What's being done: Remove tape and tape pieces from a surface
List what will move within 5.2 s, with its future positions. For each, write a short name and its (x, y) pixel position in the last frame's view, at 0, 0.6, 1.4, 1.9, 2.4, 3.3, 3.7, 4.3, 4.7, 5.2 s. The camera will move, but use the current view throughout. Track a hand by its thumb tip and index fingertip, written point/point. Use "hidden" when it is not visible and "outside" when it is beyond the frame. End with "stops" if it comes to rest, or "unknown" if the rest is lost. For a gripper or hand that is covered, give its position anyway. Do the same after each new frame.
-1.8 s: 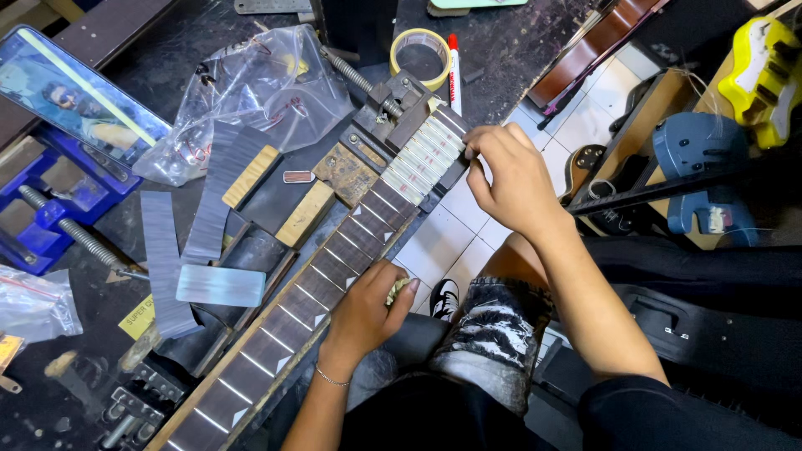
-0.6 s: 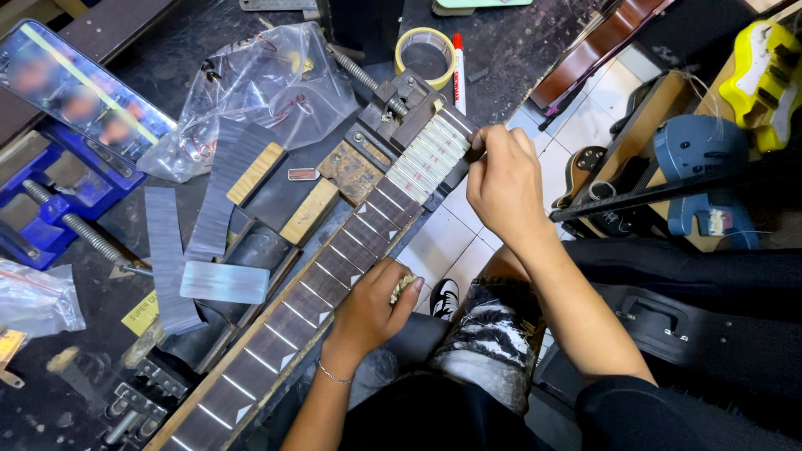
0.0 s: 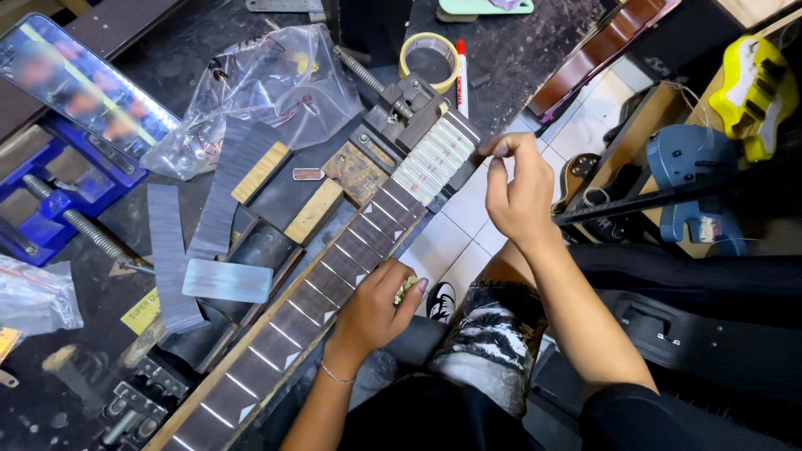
crumpled wad of masking tape: (405, 289) (403, 290) (402, 292) (403, 292) (405, 290) (404, 292) (418, 295) (424, 310) (414, 298) (380, 324)
narrow masking tape strip: (457, 133) (457, 133) (457, 133) (457, 133) (440, 110) (453, 270) (451, 264) (391, 276) hidden hidden
left hand: (422, 284)/(416, 283) (420, 283)/(416, 284) (420, 285)/(414, 286) (420, 286)/(414, 286) (418, 288)/(409, 293) (417, 287)/(411, 286) (443, 284)/(446, 273) (413, 274)/(424, 288) (433, 289)/(424, 291) (401, 326)/(374, 346)
right hand: (498, 158)/(493, 156) (493, 151)/(482, 141) (497, 148)/(486, 144) (508, 137)/(506, 135) (430, 104)/(445, 111) (454, 258)/(462, 240) (450, 273)/(464, 261) (441, 297)/(448, 291) (432, 305)/(449, 304) (500, 189)/(496, 183)

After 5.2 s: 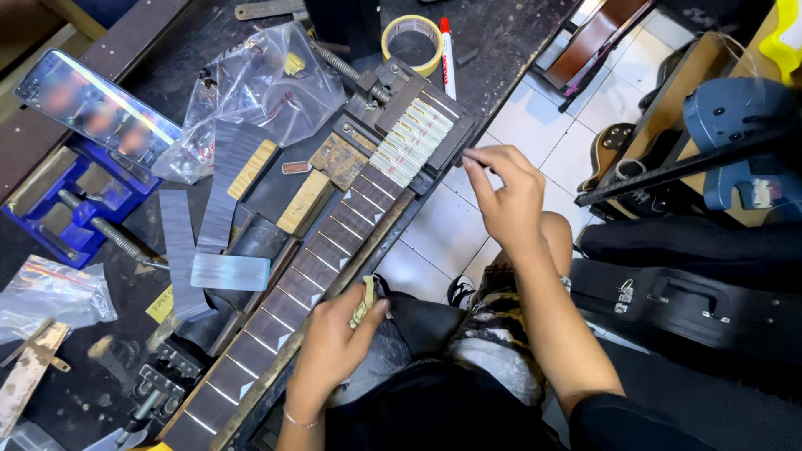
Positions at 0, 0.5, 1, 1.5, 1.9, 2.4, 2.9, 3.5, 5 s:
left hand: (384, 303)/(360, 323) (372, 319)/(356, 323) (371, 317)/(355, 325) (373, 317)/(356, 326) (374, 316)/(357, 324) (368, 309)/(372, 302) (368, 308)/(361, 321) stops
right hand: (469, 160)/(466, 154) (451, 135)/(452, 131) (454, 133)/(454, 135) (454, 135)/(457, 127) (450, 112)/(455, 111) (366, 301)/(381, 294) (377, 85)/(400, 98) (370, 91)/(390, 100) (394, 89)/(403, 94)

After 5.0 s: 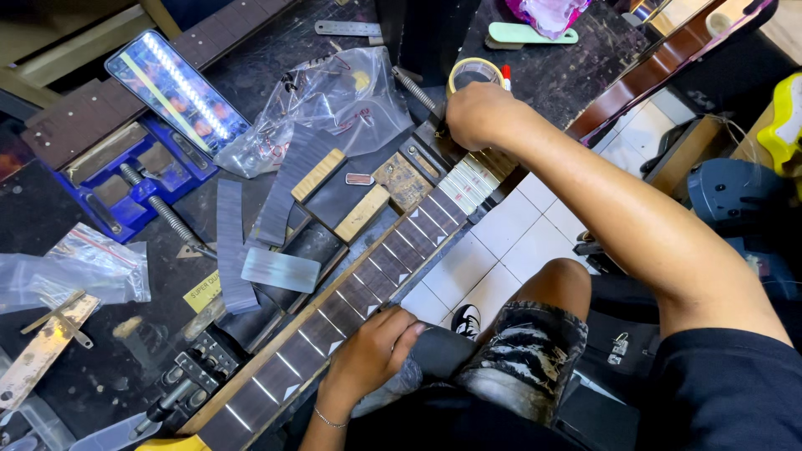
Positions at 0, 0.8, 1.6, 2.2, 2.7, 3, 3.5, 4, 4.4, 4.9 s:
narrow masking tape strip: (503, 151) (503, 151) (503, 151) (503, 151) (491, 136) (518, 148) hidden hidden hidden hidden
left hand: (418, 330)/(411, 337) (417, 330)/(407, 340) (418, 330)/(411, 336) (417, 330)/(407, 341) (418, 330)/(407, 338) (418, 330)/(409, 339) (420, 330)/(426, 300) (419, 329)/(427, 316) stops
right hand: (471, 124)/(474, 129) (475, 116)/(486, 132) (461, 111)/(457, 132) (473, 136)/(484, 136) (485, 130)/(493, 135) (525, 141)/(529, 147) (492, 261)/(483, 263) (476, 261)/(462, 257) (513, 185)/(513, 179) (514, 184)/(512, 185)

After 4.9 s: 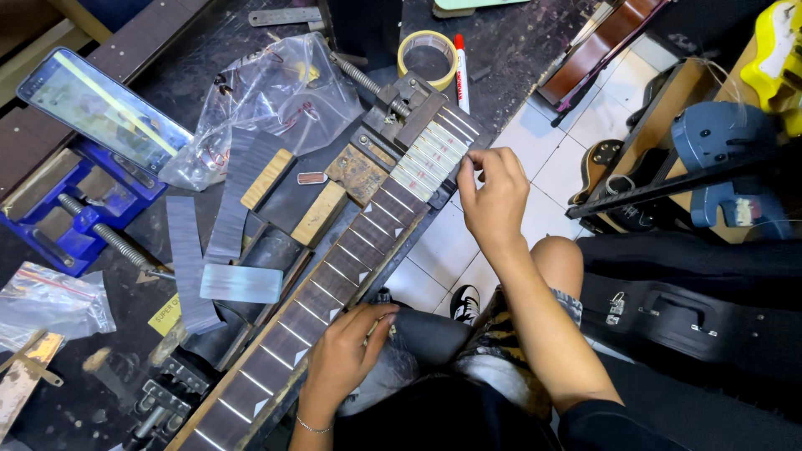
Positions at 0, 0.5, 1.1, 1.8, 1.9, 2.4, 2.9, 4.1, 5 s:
narrow masking tape strip: (450, 135) (450, 135) (450, 135) (452, 134) (450, 133) (422, 102) (379, 285) hidden hidden
left hand: (391, 322)/(396, 308) (392, 324)/(396, 310) (392, 324)/(396, 310) (392, 322)/(396, 309) (393, 322)/(397, 308) (394, 325)/(387, 292) (401, 342)/(341, 273) (387, 318)/(385, 323) (392, 323)/(387, 320)
right hand: (469, 160)/(467, 162) (468, 162)/(468, 157) (473, 162)/(481, 144) (466, 128)/(476, 137) (462, 124)/(474, 131) (414, 62)/(421, 69) (390, 285)/(388, 281) (464, 166)/(464, 169) (466, 153)/(471, 162)

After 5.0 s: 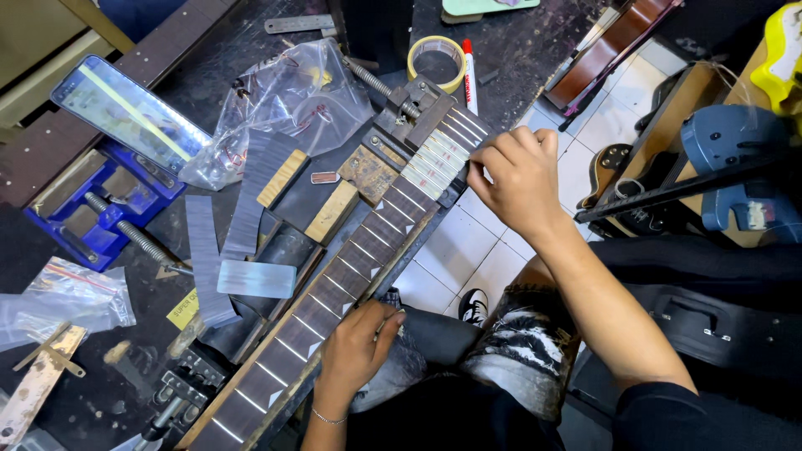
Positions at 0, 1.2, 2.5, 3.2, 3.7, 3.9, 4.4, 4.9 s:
left hand: (401, 319)/(396, 317) (394, 316)/(378, 269) (396, 322)/(398, 315) stops
right hand: (474, 153)/(478, 161) (430, 221)/(427, 217) (470, 167)/(455, 147) (486, 164)/(478, 163) (473, 163)/(458, 148) (474, 163)/(463, 151) (475, 160)/(462, 149) (468, 158)/(477, 158)

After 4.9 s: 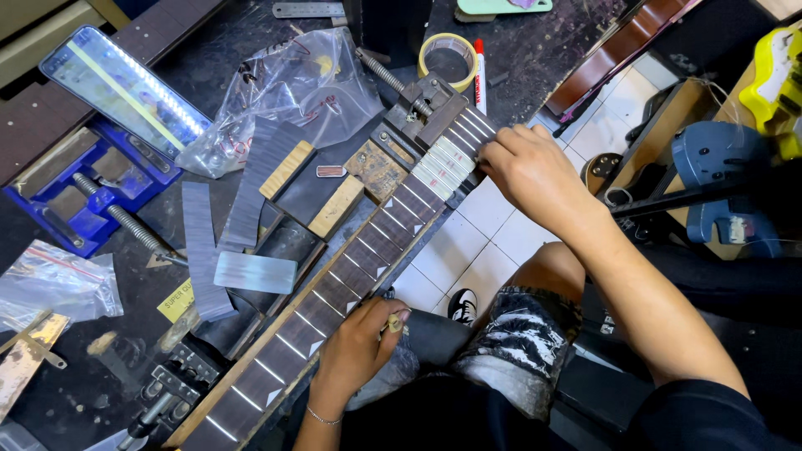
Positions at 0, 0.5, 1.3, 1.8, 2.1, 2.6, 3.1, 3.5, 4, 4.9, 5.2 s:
narrow masking tape strip: (459, 149) (459, 149) (459, 149) (462, 151) (479, 158) (403, 302) hidden hidden hidden hidden hidden
left hand: (401, 322)/(404, 313) (400, 320)/(403, 312) (400, 319)/(404, 311) (403, 318)/(406, 309) (399, 318)/(406, 308) (399, 319)/(406, 291) (392, 314)/(395, 300) (397, 312)/(399, 309) stops
right hand: (482, 162)/(491, 163) (500, 156)/(483, 156) (495, 164)/(502, 162) (495, 161)/(492, 160) (491, 162)/(497, 167) (410, 301)/(405, 300) (477, 207)/(475, 198) (475, 183)/(477, 176) (474, 182)/(474, 181) (471, 182)/(474, 180) (479, 176)/(480, 176)

